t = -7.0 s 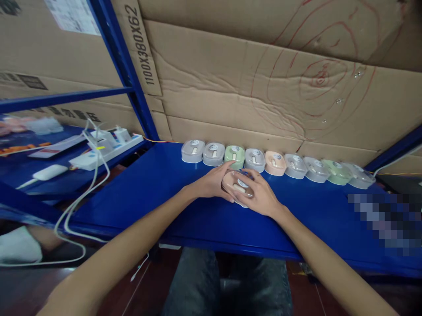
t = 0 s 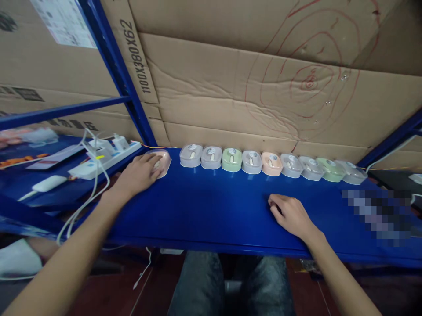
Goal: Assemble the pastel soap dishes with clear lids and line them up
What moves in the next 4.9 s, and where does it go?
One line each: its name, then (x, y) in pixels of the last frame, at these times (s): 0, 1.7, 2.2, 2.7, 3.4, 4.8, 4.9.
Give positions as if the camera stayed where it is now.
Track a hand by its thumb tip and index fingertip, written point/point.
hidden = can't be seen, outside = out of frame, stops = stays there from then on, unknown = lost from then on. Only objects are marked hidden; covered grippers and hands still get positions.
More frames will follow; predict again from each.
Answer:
peach soap dish with clear lid: (159, 163) (173, 151) (174, 151) (171, 153) stops
lavender slotted soap dish shell: (352, 174) hidden (361, 173) (313, 163) (237, 188) (232, 186) (231, 187)
clear lid with sticker: (352, 169) hidden (361, 170) (315, 159) (237, 182) (264, 177) (264, 180)
left hand: (162, 168)/(164, 159) (183, 154)/(181, 146) (182, 153)/(180, 147) (199, 151)/(196, 138) (237, 202)/(242, 176) (231, 205)/(232, 181) (229, 205)/(230, 180)

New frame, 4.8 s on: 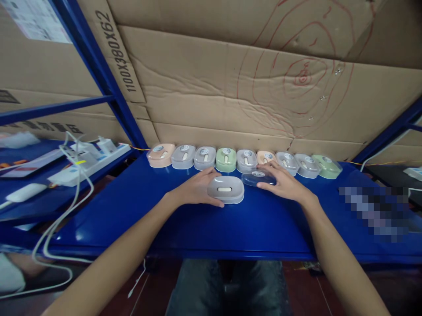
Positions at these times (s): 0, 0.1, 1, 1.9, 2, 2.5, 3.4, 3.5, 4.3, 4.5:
lavender slotted soap dish shell: (226, 189) (224, 189) (229, 190) (237, 181) (243, 179) (259, 209) stops
cream soap dish tray: hidden hidden hidden (230, 196) (226, 191) (219, 185) (223, 184) (224, 184) (230, 183) (230, 183)
left hand: (225, 208)/(226, 182) (223, 208)/(224, 182) (227, 209)/(231, 178) (227, 211)/(230, 175) (224, 208)/(226, 182) (220, 199)/(221, 179) (226, 193)/(226, 173) (227, 193)/(227, 173) (226, 190)/(225, 166) (226, 190)/(224, 166)
right hand: (257, 185)/(255, 168) (256, 193)/(255, 169) (233, 214)/(231, 172) (237, 191)/(235, 172) (241, 191)/(240, 167) (262, 230)/(256, 197) (261, 222)/(256, 193) (261, 222)/(256, 192) (326, 163)/(328, 156) (326, 164)/(335, 159)

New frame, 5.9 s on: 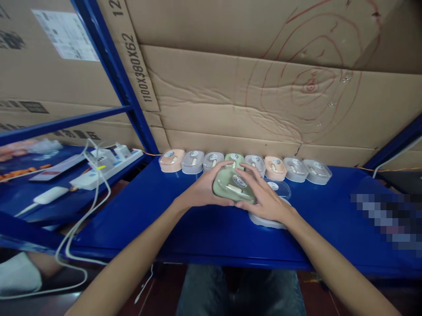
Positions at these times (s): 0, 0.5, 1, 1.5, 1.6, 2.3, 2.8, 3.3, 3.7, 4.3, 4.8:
green slotted soap dish shell: (234, 187) (229, 180) (229, 181) (230, 181) (230, 181) (238, 184) (268, 174) (329, 222) (316, 219) (323, 218) (323, 218)
clear lid with sticker: (237, 182) (284, 171) (279, 185) (276, 186) (276, 185) (280, 189) stops
left hand: (236, 206)/(236, 163) (231, 191)/(226, 161) (230, 192)/(225, 163) (232, 193)/(227, 165) (232, 193)/(227, 164) (240, 199)/(236, 164) (235, 192)/(230, 163) (230, 187)/(226, 163) (232, 196)/(230, 170) (237, 198)/(239, 179) (238, 197)/(239, 180)
right hand: (235, 207)/(234, 169) (276, 180)/(276, 155) (275, 196)/(270, 172) (274, 193)/(267, 176) (274, 191)/(267, 175) (239, 194)/(238, 168) (270, 183)/(268, 160) (327, 239)/(317, 202) (303, 233)/(298, 197) (278, 247)/(266, 218) (277, 245)/(266, 218)

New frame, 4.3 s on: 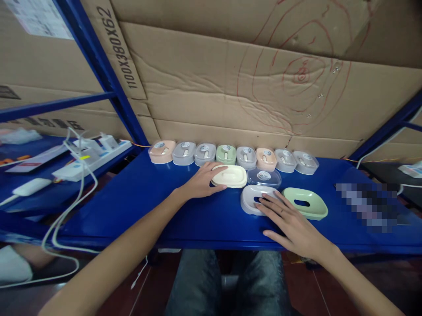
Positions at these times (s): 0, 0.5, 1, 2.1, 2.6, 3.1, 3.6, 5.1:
right hand: (264, 231)/(254, 205) (263, 229)/(253, 205) (264, 230)/(253, 205) (263, 229)/(254, 206) (263, 229)/(254, 206) (263, 229)/(254, 206) (263, 229)/(254, 206) (305, 165)/(315, 159)

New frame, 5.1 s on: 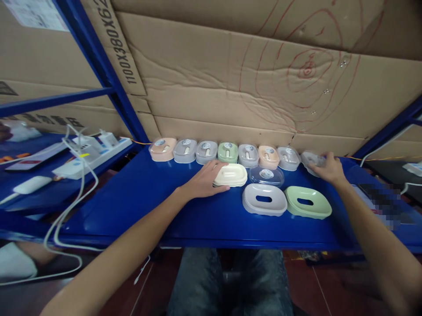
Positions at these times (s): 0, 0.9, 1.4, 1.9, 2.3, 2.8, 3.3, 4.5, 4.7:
lavender soap dish with cream tray: (314, 163) (237, 180) (230, 172) (223, 164) (223, 164) (223, 165) (220, 159) (181, 180) (183, 180)
clear lid with sticker: (314, 159) (241, 174) (274, 160) (271, 170) (269, 171) stops
left hand: (229, 188)/(230, 166) (232, 192)/(235, 161) (227, 181)/(226, 159) (220, 170)/(216, 151) (222, 172)/(218, 152) (222, 171)/(219, 153) (220, 167)/(215, 147) (179, 193)/(174, 162) (196, 189)/(194, 161)
right hand: (307, 162)/(318, 157) (245, 193)/(236, 166) (266, 171)/(265, 151) (271, 183)/(262, 165) (271, 185)/(260, 167) (270, 183)/(261, 167) (269, 181)/(260, 166) (270, 183)/(262, 166) (268, 190)/(261, 173)

